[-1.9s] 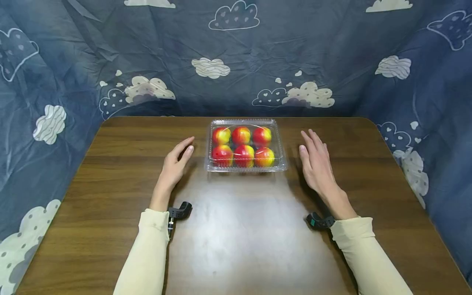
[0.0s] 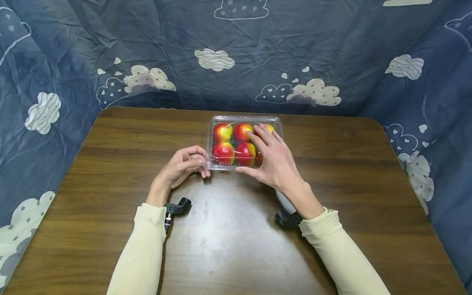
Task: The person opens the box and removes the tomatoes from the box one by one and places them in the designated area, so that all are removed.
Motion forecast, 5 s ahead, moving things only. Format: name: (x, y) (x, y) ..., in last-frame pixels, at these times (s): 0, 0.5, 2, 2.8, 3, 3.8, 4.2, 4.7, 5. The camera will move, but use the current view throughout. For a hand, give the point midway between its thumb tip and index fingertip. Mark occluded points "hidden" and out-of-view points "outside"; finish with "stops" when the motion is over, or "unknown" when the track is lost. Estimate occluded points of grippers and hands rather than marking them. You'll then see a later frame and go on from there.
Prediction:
right hand: (249, 152) (249, 153) (249, 153) (255, 150) (256, 145) (271, 121) (286, 105) (295, 99) (294, 102)

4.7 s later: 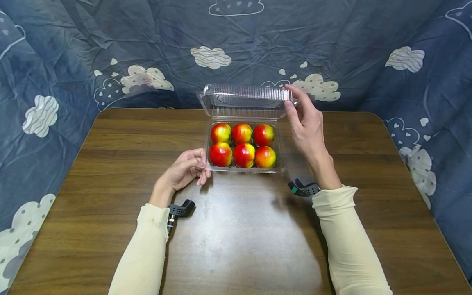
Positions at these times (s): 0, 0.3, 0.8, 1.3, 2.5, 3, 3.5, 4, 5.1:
left hand: (210, 166) (211, 166) (211, 166) (211, 166) (211, 166) (211, 166) (211, 166) (211, 165) (216, 144)
right hand: (291, 96) (291, 98) (288, 104) (287, 109) (282, 118) stops

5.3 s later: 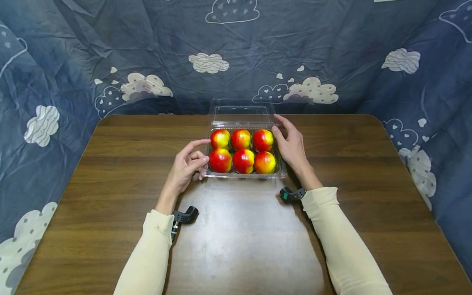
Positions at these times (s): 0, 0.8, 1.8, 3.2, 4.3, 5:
red and yellow tomato: (263, 140) (263, 140) (261, 141) (267, 128) (290, 118) (296, 126)
right hand: (280, 122) (273, 134) (269, 140) (277, 126) (295, 114) (298, 124)

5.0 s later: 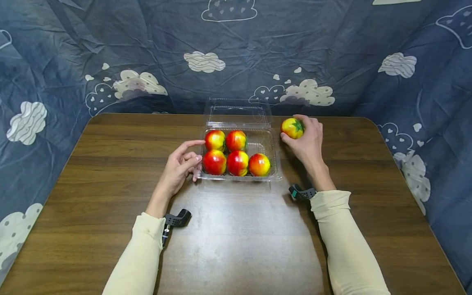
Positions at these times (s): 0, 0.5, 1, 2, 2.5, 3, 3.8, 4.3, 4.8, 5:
red and yellow tomato: (259, 165) (259, 165) (259, 165) (259, 165) (259, 165) (259, 165) (260, 162) (262, 154) (268, 146) (270, 144)
right hand: (295, 126) (294, 129) (293, 122) (275, 128) (265, 146) (260, 160) (260, 159) (265, 153) (269, 144) (270, 143)

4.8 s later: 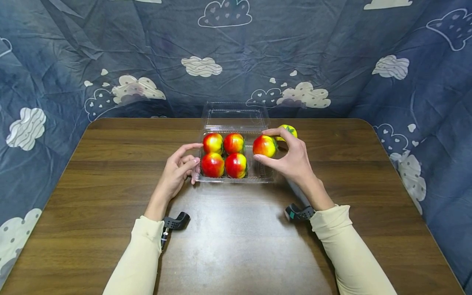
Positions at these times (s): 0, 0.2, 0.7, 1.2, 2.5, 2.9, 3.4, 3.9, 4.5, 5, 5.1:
red and yellow tomato: (265, 147) (267, 146) (278, 137) (291, 130) (314, 135) (311, 138) stops
right hand: (266, 146) (267, 144) (280, 134) (293, 127) (317, 133) (315, 135) (315, 130) (313, 122) (276, 136) (258, 151) (255, 153)

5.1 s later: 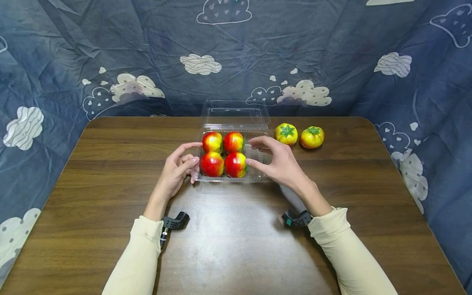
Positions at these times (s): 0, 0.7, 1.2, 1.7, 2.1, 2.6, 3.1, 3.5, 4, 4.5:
red and yellow tomato: (235, 165) (235, 165) (235, 166) (236, 166) (238, 164) (241, 158) (250, 148) (259, 143) (278, 133) (308, 123)
right hand: (255, 152) (246, 161) (245, 164) (246, 164) (246, 163) (248, 157) (254, 147) (263, 142) (282, 131) (312, 120)

